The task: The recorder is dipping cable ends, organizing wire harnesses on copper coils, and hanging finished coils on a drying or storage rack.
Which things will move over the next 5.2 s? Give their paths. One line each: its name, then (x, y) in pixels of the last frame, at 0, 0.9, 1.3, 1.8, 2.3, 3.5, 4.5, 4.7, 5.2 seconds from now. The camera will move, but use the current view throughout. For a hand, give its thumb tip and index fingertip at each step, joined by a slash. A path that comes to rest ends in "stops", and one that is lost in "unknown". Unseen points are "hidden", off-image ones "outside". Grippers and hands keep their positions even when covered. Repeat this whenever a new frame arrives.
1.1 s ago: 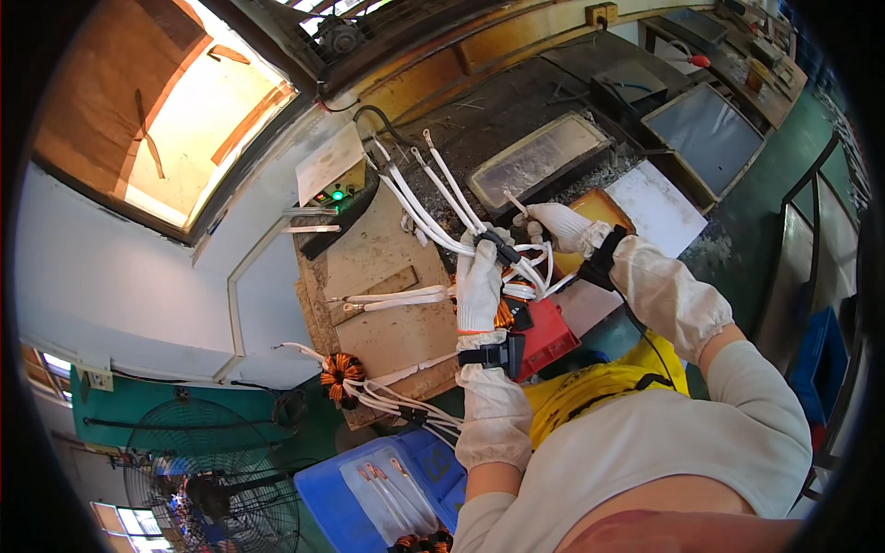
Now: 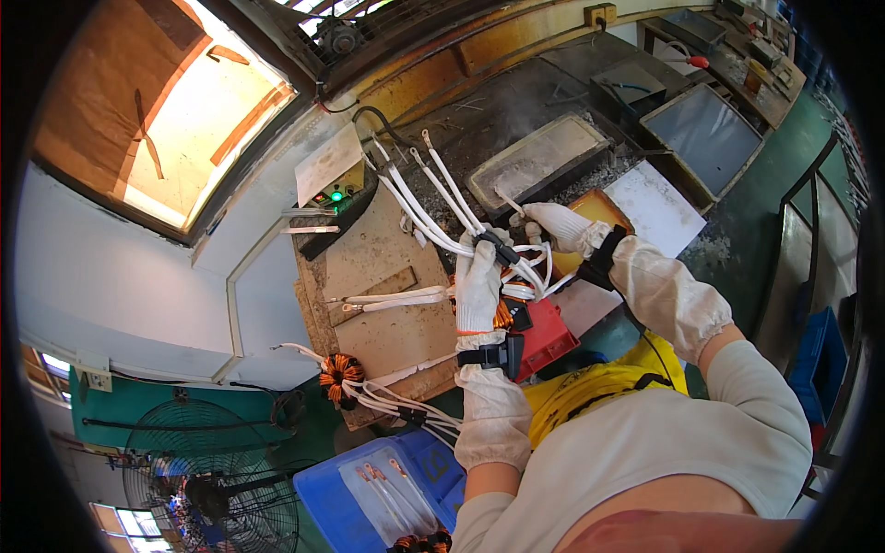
right hand: (523, 211)/(515, 222) (525, 205)/(518, 213) (502, 226)/(496, 216) (495, 234)/(492, 202) (567, 289)/(555, 285) (620, 251)/(599, 259) (600, 234)/(596, 260) (597, 236)/(597, 259) (580, 207)/(573, 236)

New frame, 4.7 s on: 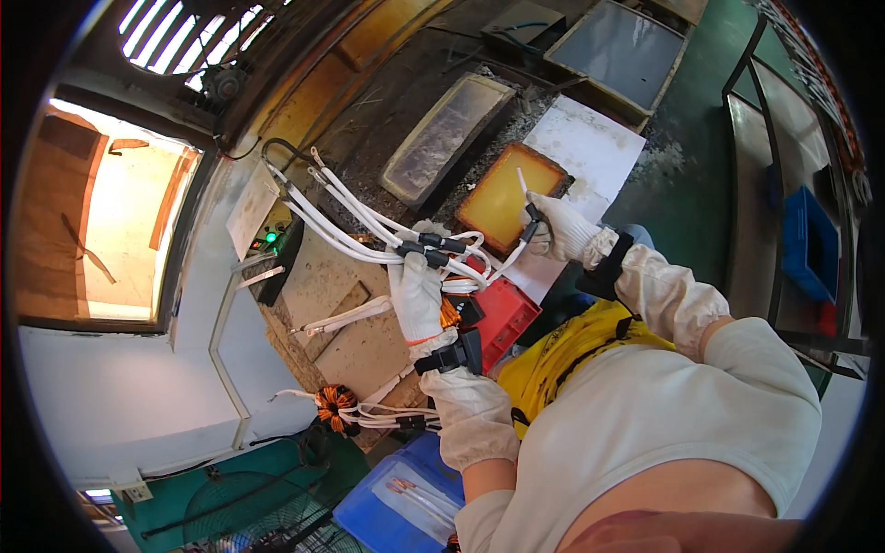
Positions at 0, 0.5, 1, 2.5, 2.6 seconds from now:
right hand: (529, 193)/(535, 218) (499, 171)/(501, 203) (454, 172)/(460, 196) stops

